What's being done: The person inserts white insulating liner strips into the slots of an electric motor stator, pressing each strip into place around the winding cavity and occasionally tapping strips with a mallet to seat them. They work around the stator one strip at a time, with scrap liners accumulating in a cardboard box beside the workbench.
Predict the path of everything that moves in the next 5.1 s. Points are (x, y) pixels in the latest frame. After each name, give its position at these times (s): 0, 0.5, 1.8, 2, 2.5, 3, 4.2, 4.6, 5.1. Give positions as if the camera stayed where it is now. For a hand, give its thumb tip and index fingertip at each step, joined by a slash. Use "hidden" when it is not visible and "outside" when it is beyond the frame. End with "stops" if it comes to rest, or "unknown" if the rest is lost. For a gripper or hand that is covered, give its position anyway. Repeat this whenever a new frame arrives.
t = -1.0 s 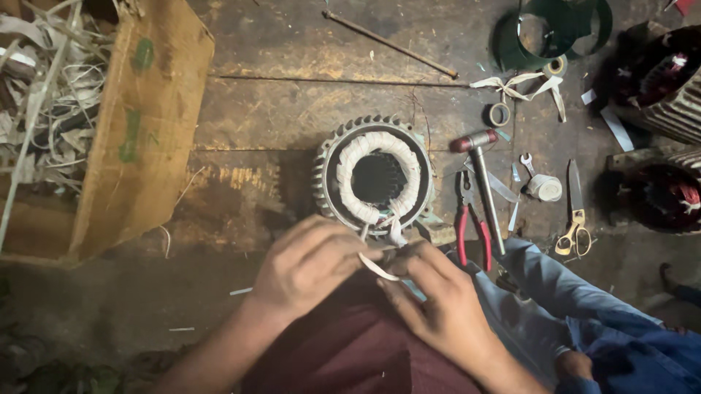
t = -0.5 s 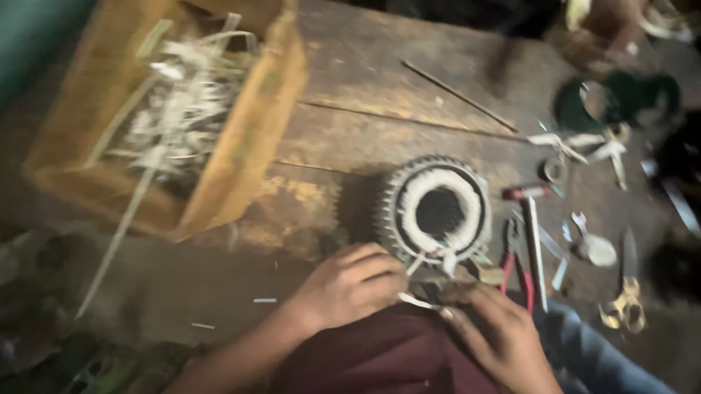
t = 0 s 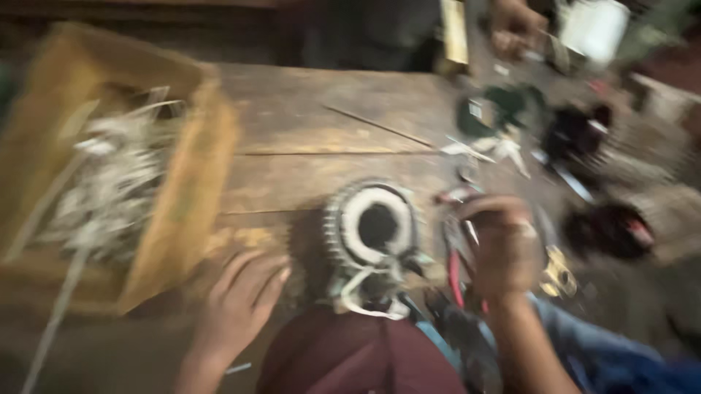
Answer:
white cloth tape strip: (359, 303) (374, 301) (382, 285) (389, 291) (386, 296) (388, 297) (401, 267) (393, 291) (378, 289)
left hand: (284, 275)/(284, 261) (351, 312)/(364, 282) (380, 287)/(372, 278) (382, 301)/(383, 292) (384, 303)/(371, 295) (379, 309)/(379, 288) (349, 253)/(350, 245) (369, 288)/(377, 269) (356, 287)/(368, 277)
right hand: (509, 233)/(467, 223) (405, 370)/(423, 359) (398, 311)/(402, 285) (399, 309)/(397, 287) (387, 303)/(388, 284) (387, 307)/(386, 287) (410, 274)/(411, 267) (392, 297)/(395, 281) (397, 176)/(394, 168)

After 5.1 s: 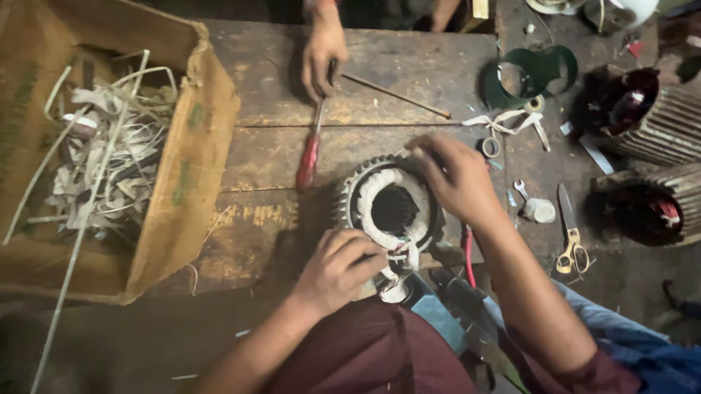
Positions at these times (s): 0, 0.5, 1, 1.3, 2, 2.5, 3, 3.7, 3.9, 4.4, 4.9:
red-handled screwdriver: (314, 134) (319, 132) (318, 134) (288, 133) (546, 270) (494, 250) (468, 331) (453, 340) (487, 326) (454, 211) (461, 283)
right hand: (416, 154)/(412, 144) (317, 185)/(299, 184) (325, 172)/(317, 168) (297, 151)/(280, 132) outside/(630, 257) (621, 295)/(541, 232) (508, 372)/(502, 371) outside/(484, 388) (493, 328)/(494, 330) (440, 191)/(451, 205) (474, 301)/(468, 273)

